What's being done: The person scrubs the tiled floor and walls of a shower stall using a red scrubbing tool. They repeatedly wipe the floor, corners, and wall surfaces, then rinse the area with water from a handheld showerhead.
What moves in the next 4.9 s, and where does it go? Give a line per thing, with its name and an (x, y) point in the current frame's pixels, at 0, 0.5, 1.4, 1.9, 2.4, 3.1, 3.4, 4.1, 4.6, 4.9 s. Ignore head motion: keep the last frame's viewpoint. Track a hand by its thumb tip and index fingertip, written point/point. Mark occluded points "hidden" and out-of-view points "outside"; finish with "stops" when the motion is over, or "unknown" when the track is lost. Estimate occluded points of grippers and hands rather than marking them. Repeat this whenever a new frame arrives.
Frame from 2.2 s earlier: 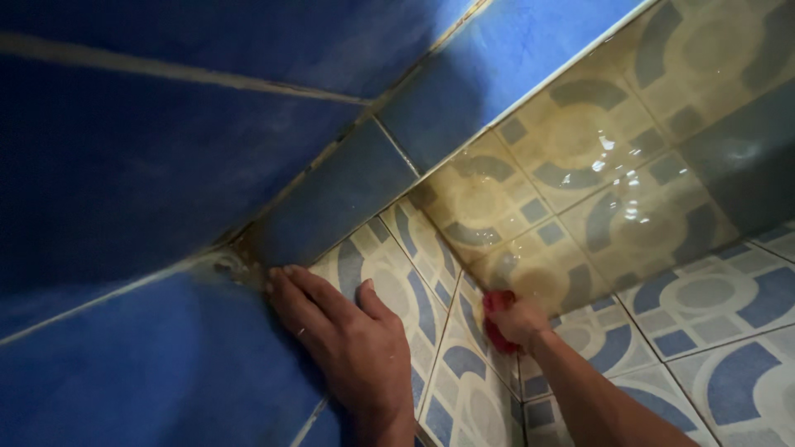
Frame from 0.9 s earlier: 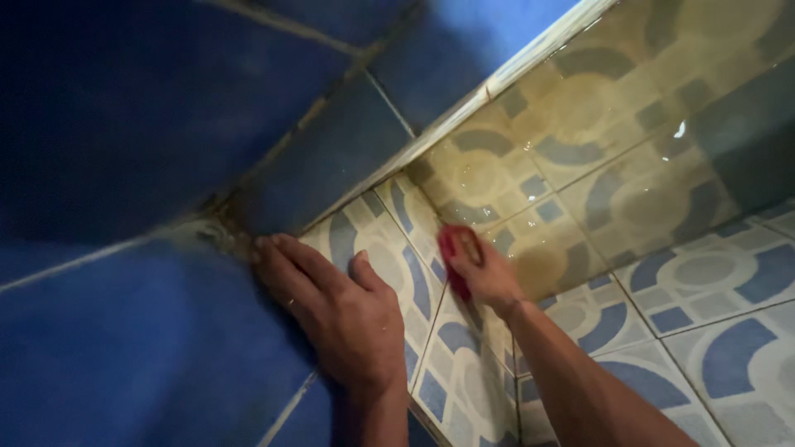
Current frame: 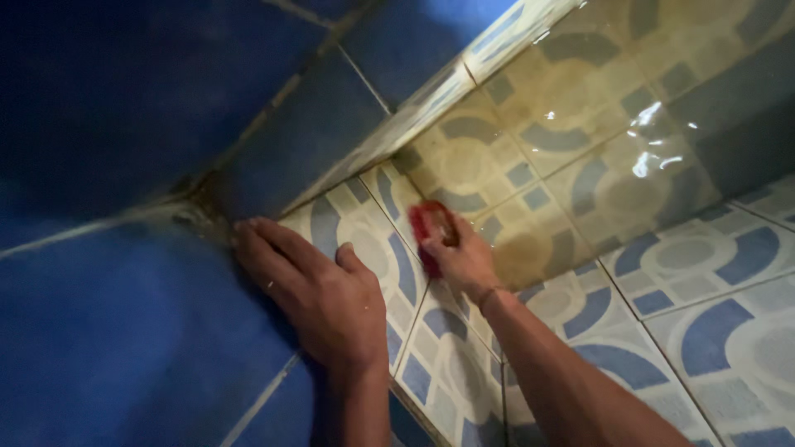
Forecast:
red scrub brush: (432, 236) (447, 251) (478, 281) (468, 281) (464, 280) (449, 264) (435, 256) (457, 279) (432, 249) (380, 209)
right hand: (433, 250)/(453, 223) (444, 259)/(463, 233) (463, 280)/(488, 259) (455, 275)/(474, 257) (448, 275)/(473, 252) (438, 264)/(457, 240) (423, 262)/(442, 228) (443, 277)/(466, 254) (422, 260)/(443, 226) (386, 226)/(404, 192)

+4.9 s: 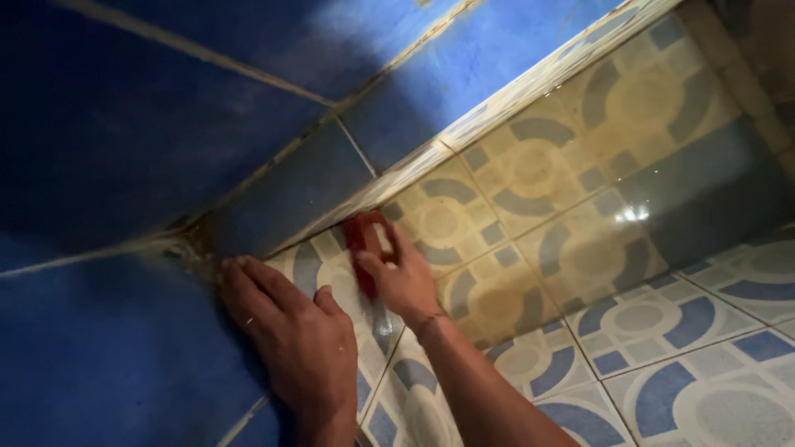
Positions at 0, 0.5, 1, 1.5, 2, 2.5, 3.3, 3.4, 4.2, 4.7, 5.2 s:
red scrub brush: (370, 250) (398, 266) (418, 289) (401, 205) (419, 188) (468, 228) (455, 233) (467, 218) (451, 247) (424, 233) (425, 216)
left hand: (322, 288)/(242, 260) (319, 290)/(237, 261) (321, 286)/(239, 258) (317, 295)/(228, 276) (321, 306)/(226, 285) (315, 298)/(229, 276) (308, 290)/(222, 261) (305, 285)/(219, 259) (269, 290)/(213, 258) (269, 293)/(211, 258) (262, 286)/(207, 258)
right hand: (374, 266)/(394, 235) (390, 276)/(415, 251) (410, 292)/(428, 275) (424, 190)/(408, 188) (455, 155)/(428, 151) (466, 240)/(464, 213) (487, 245)/(450, 208) (486, 239)/(462, 197) (476, 256)/(436, 238) (452, 240)/(412, 221) (444, 225)/(424, 200)

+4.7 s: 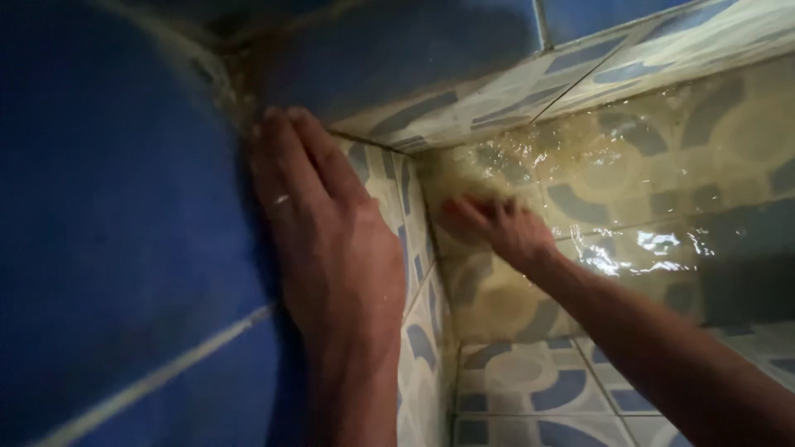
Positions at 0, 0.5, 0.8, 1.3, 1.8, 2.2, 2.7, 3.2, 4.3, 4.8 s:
red scrub brush: (467, 216) (472, 199) (479, 192) (451, 204) (470, 278) (456, 188) (470, 286) (516, 177) (584, 146) (629, 136)
left hand: (341, 201)/(296, 123) (334, 190)/(289, 121) (342, 184)/(289, 120) (353, 187)/(303, 124) (334, 189)/(290, 114) (338, 180)/(289, 114) (341, 180)/(292, 111) (340, 171)/(286, 112) (325, 195)/(291, 128) (349, 198)/(284, 130)
right hand: (493, 233)/(460, 198) (489, 215)/(478, 181) (499, 226)/(483, 182) (472, 221)/(457, 194) (485, 292)/(469, 272) (476, 214)/(460, 190) (490, 294)/(475, 268) (527, 208)/(501, 172) (566, 150)/(599, 140) (604, 149)/(626, 126)

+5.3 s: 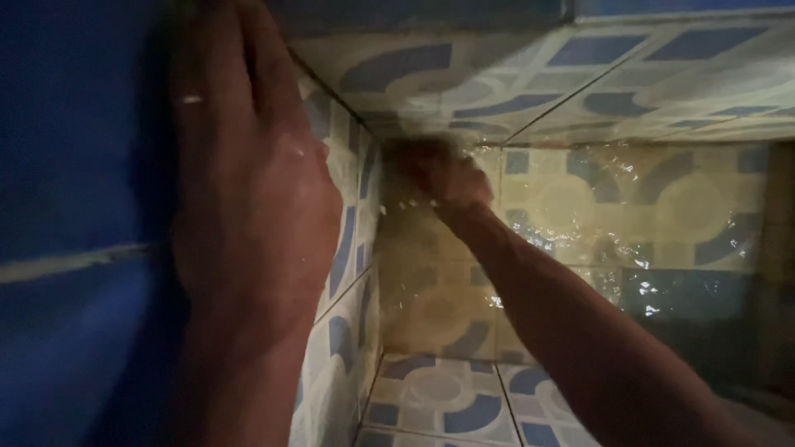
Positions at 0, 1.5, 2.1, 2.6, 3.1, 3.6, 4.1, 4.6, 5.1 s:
red scrub brush: (420, 164) (474, 227) (449, 224) (487, 258) (425, 311) (486, 261) (450, 299) (669, 227) (463, 218)
left hand: (305, 137)/(251, 3) (327, 152)/(258, 19) (318, 149)/(250, 12) (296, 145)/(244, 27) (283, 140)/(232, 27) (273, 141)/(255, 63) (293, 142)/(271, 67) (318, 151)/(274, 55) (322, 163)/(276, 59)
right hand: (422, 175)/(453, 162) (484, 253)/(486, 223) (449, 241)/(449, 213) (494, 273)/(484, 243) (442, 311)/(415, 291) (499, 268)/(482, 241) (468, 303)/(443, 282) (640, 238)/(663, 216) (481, 241)/(478, 207)

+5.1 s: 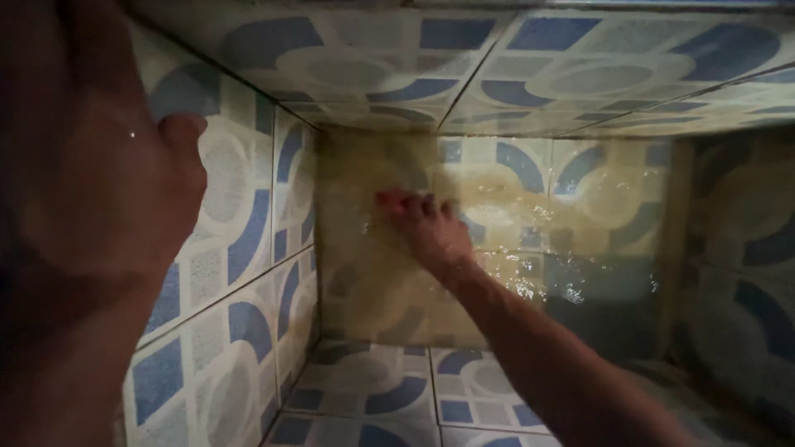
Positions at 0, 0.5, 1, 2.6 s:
red scrub brush: (400, 206) (611, 173) (676, 269) outside
left hand: (185, 133)/outside (172, 123)/(94, 39) (161, 129)/(115, 82) (195, 127)/(164, 90)
right hand: (417, 229)/(416, 195) (595, 194)/(631, 162) (662, 278)/(678, 272) outside

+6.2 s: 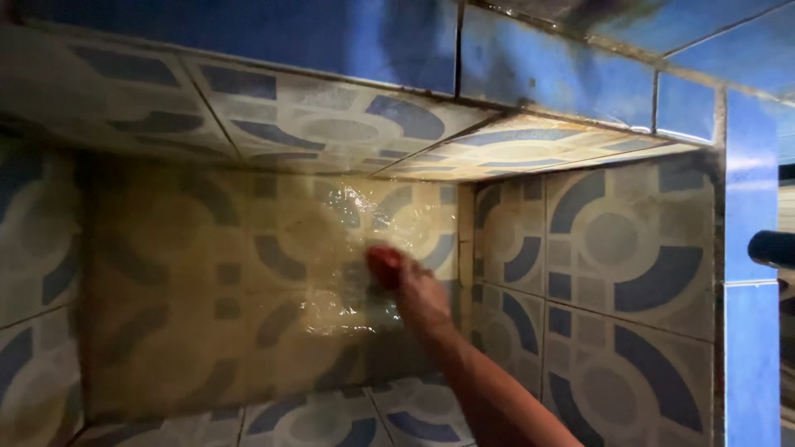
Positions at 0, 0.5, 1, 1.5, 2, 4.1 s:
red scrub brush: (386, 267) (351, 261) (318, 260) (427, 238) (339, 297) (300, 232)
right hand: (398, 281)/(403, 250) (372, 276)/(374, 246) (325, 276)/(333, 245) (417, 252)/(451, 239) (341, 303)/(348, 286) (311, 257)/(317, 214)

